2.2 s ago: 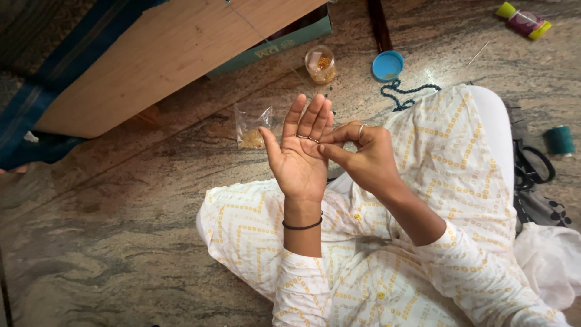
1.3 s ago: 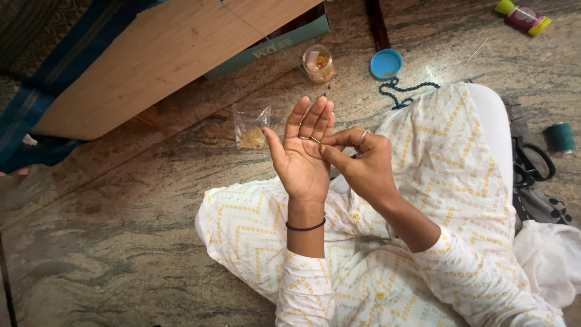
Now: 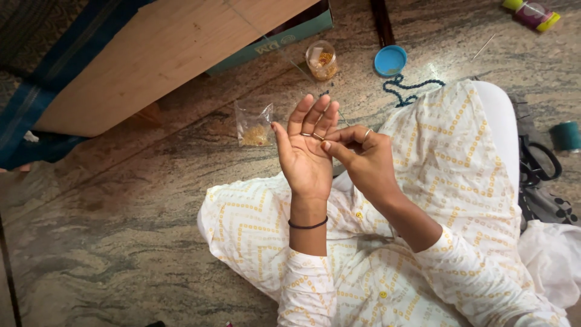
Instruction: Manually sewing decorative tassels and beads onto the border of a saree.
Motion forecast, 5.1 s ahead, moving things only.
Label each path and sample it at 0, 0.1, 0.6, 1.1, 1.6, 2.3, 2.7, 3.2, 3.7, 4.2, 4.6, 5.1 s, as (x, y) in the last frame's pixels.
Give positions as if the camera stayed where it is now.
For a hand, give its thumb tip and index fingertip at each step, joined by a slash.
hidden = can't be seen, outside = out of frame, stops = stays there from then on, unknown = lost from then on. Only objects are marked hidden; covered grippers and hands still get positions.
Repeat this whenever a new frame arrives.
sewing needle with teal thread: (322, 139) (323, 137) (334, 144) (376, 103) (417, 72) (465, 67) (468, 65) (468, 64) (461, 78) (478, 120) (465, 120) (438, 114)
left hand: (272, 125)/(310, 101) (274, 125)/(311, 100) (330, 145)/(334, 139) (340, 137)/(338, 132) (316, 107)/(316, 105) (348, 84)/(348, 82) (394, 71)/(385, 60) (401, 68)/(391, 61) (397, 85)/(393, 85) (460, 114)/(457, 113) (462, 115)/(454, 117) (396, 99)/(399, 103)
right hand: (328, 144)/(329, 140) (329, 143)/(330, 139) (334, 148)/(335, 141) (387, 97)/(387, 99) (435, 62)/(435, 60) (493, 55)/(485, 50) (514, 51)/(502, 46) (516, 52)/(503, 46) (509, 57)/(503, 56) (491, 121)/(495, 113) (480, 132)/(477, 124) (449, 115)/(446, 108)

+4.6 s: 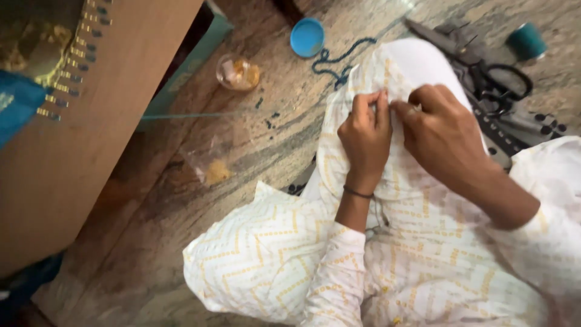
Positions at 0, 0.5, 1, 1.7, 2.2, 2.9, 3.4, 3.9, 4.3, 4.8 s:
sewing needle with teal thread: (389, 103) (353, 118) (141, 179) (148, 218) (155, 216) (133, 201) (128, 206) (129, 204) (128, 201) (135, 210)
blue teardrop bead: (384, 96) hidden hidden (138, 206) (146, 203) (138, 195) (135, 198) (136, 197) (135, 195) hidden
left hand: (386, 94)/(380, 97) (309, 112)/(315, 113) (141, 161)/(144, 154) (95, 194)/(95, 188) (104, 192)/(104, 185) (108, 192)/(110, 182) (114, 198)/(120, 181) (117, 198)/(123, 179) (118, 199)/(123, 178) (146, 206)/(136, 198)
right hand: (406, 116)/(400, 109) (360, 125)/(355, 116) (156, 178)/(144, 176) (157, 218)/(150, 211) (162, 218)/(159, 210) (152, 209)/(148, 200) (144, 210)/(144, 204) (143, 207)/(144, 201) (145, 205)/(145, 198) (130, 223)/(122, 210)

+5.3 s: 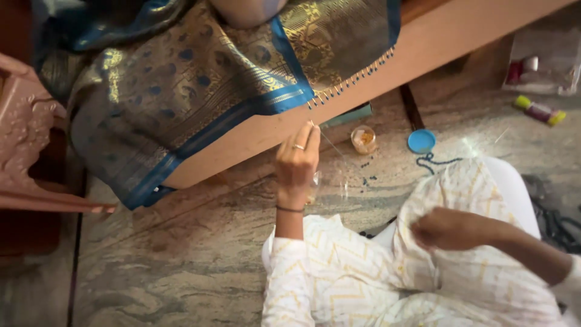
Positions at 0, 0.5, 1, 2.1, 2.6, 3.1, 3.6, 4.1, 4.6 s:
sewing needle with teal thread: (413, 232) (452, 289) (438, 264) (322, 125) (325, 126) (324, 124) (324, 124) (323, 122) (323, 120)
left hand: (315, 135)/(315, 126) (306, 135)/(302, 128) (307, 131)/(311, 130) (318, 126)/(317, 117) stops
right hand: (418, 237)/(430, 246) (477, 311)/(481, 311) (459, 284)/(462, 286) (327, 132)/(328, 129) (329, 132)/(330, 130) (329, 129)/(329, 126) (329, 129)/(328, 127) (326, 126)/(325, 123) (326, 122)/(333, 116)

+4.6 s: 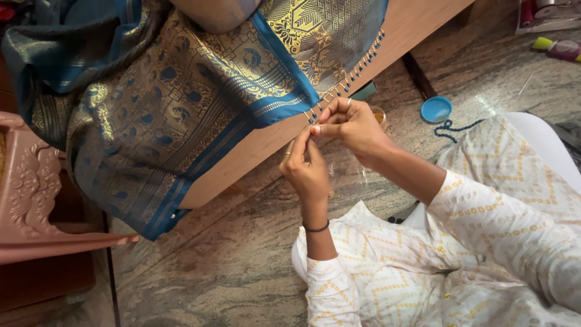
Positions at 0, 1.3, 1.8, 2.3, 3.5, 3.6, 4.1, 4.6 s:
sewing needle with teal thread: (313, 125) (308, 104) hidden hidden (309, 86) (310, 84) (302, 77) (303, 75)
blue and gold saree: (183, 98) (183, 98) (183, 98) (183, 98) (168, 111) (168, 109) (166, 113) (162, 111)
left hand: (309, 135)/(309, 125) (303, 140)/(307, 122) (300, 138)/(302, 129) (298, 135)/(298, 133) (308, 104)/(303, 104) (307, 103)/(308, 106) (310, 115)/(307, 110) (308, 120)/(311, 121)
right hand: (317, 127)/(323, 120) (309, 102)/(312, 103) unknown

